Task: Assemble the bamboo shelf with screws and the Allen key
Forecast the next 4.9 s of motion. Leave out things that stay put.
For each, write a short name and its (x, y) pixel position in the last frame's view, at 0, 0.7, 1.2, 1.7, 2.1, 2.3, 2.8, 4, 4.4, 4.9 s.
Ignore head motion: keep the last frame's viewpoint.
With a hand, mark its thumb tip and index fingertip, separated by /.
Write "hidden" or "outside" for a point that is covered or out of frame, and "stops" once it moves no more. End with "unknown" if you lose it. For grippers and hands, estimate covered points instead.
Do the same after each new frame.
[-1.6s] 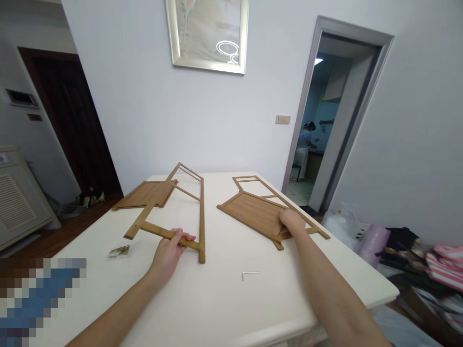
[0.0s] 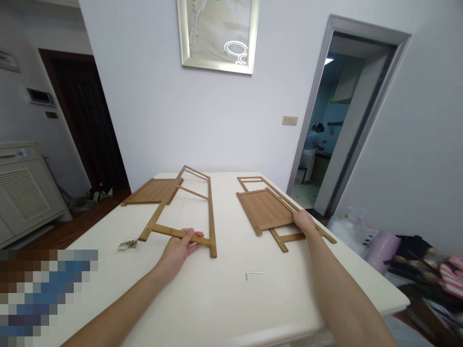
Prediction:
bamboo ladder-style side frame: (188, 202) (188, 203) (188, 200) (194, 198) (205, 202) (204, 203) (208, 203) (206, 204) stops
left hand: (194, 228)/(194, 233) (195, 227)/(196, 233) (201, 227)/(201, 234) (171, 237)/(173, 233) (114, 240)/(118, 239) (123, 240)/(127, 237) (128, 241)/(130, 241) (128, 240)/(132, 241) (129, 235)/(131, 238) (158, 221)/(159, 224)
right hand: (292, 209)/(296, 214) (273, 206)/(273, 204) (205, 245)/(204, 241) (203, 242)/(210, 247) (204, 242)/(208, 246) (204, 242)/(208, 246) (204, 243)/(208, 247) (203, 246)/(207, 248) stops

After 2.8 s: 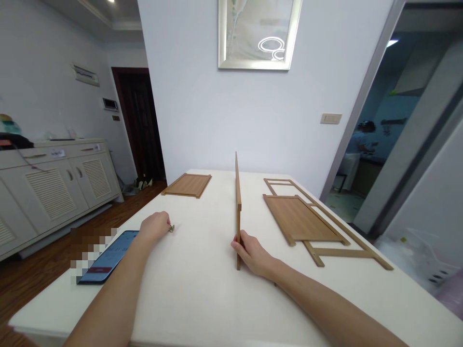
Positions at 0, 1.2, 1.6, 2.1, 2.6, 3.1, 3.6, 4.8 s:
small metal screw: hidden hidden hidden hidden (221, 194) (243, 192) (246, 197) (242, 198)
left hand: (166, 227)/(167, 227) (167, 226)/(169, 227) (168, 222)/(168, 224) (192, 213)/(192, 216) (224, 197)/(222, 192) (243, 189)/(245, 193) (247, 195)/(247, 197) (242, 202)/(246, 199)

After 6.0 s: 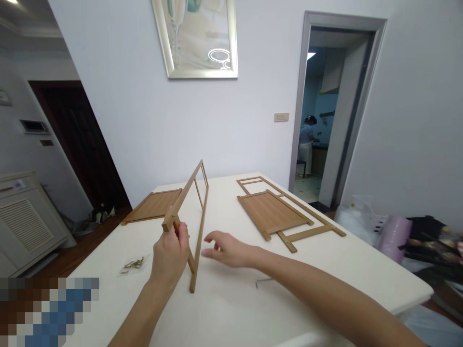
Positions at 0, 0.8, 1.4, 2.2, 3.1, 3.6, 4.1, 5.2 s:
bamboo shelf panel: (272, 212) (271, 212) (269, 211) (266, 209) (265, 210) (264, 208) (264, 206) (241, 203)
bamboo ladder-style side frame: hidden (193, 210) (186, 210) (180, 209) (182, 209) (183, 209) (180, 209) hidden
right hand: (205, 251)/(207, 241) (295, 212)/(302, 213) (295, 212)/(297, 215) (288, 211)/(294, 208) (287, 212)/(291, 211) (286, 210)/(293, 208) (293, 200)/(295, 198) (272, 166)/(275, 166)

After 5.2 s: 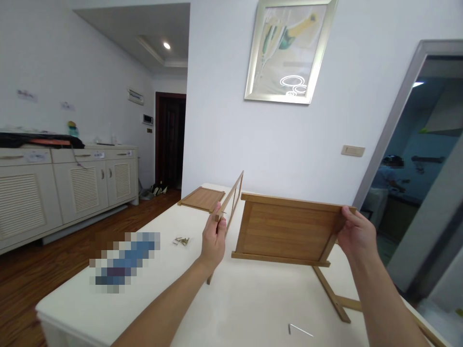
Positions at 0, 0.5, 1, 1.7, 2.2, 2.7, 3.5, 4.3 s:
bamboo shelf panel: (288, 231) (280, 238) (276, 245) (279, 245) (278, 245) (277, 245) (282, 246) (282, 249)
bamboo ladder-style side frame: hidden hidden (222, 210) (219, 210) (220, 209) (221, 208) (225, 209) (231, 208)
right hand: (341, 206)/(343, 207) (326, 210)/(329, 210) (324, 221)/(328, 222) (325, 223)/(332, 226) (325, 223)/(331, 225) (326, 223)/(331, 225) (337, 231)/(343, 234) (342, 235)/(337, 238)

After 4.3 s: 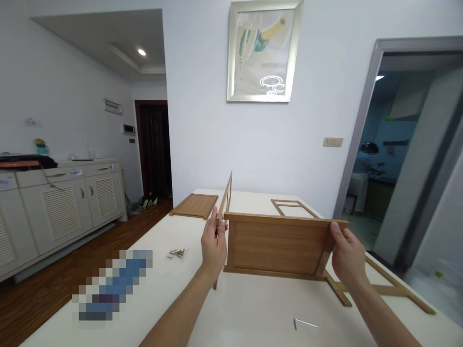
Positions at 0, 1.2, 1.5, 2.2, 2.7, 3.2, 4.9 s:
bamboo ladder-style side frame: (224, 212) (227, 212) (226, 212) (222, 222) stops
left hand: (222, 222)/(215, 206) (221, 221)/(218, 207) (222, 221)/(216, 207) (218, 215)/(221, 211) (214, 214)/(214, 212) (214, 209)/(214, 221) (206, 212)/(209, 206)

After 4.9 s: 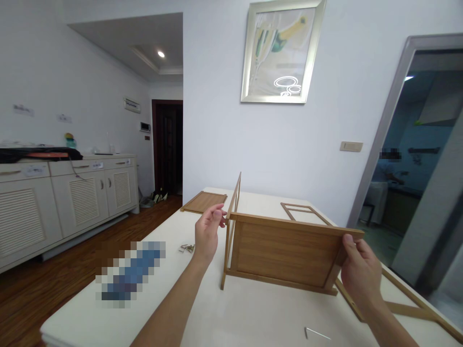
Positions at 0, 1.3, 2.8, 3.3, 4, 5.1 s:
left hand: (220, 210)/(223, 205) (224, 210)/(224, 215) (225, 213)/(224, 205) (227, 214)/(227, 211) stops

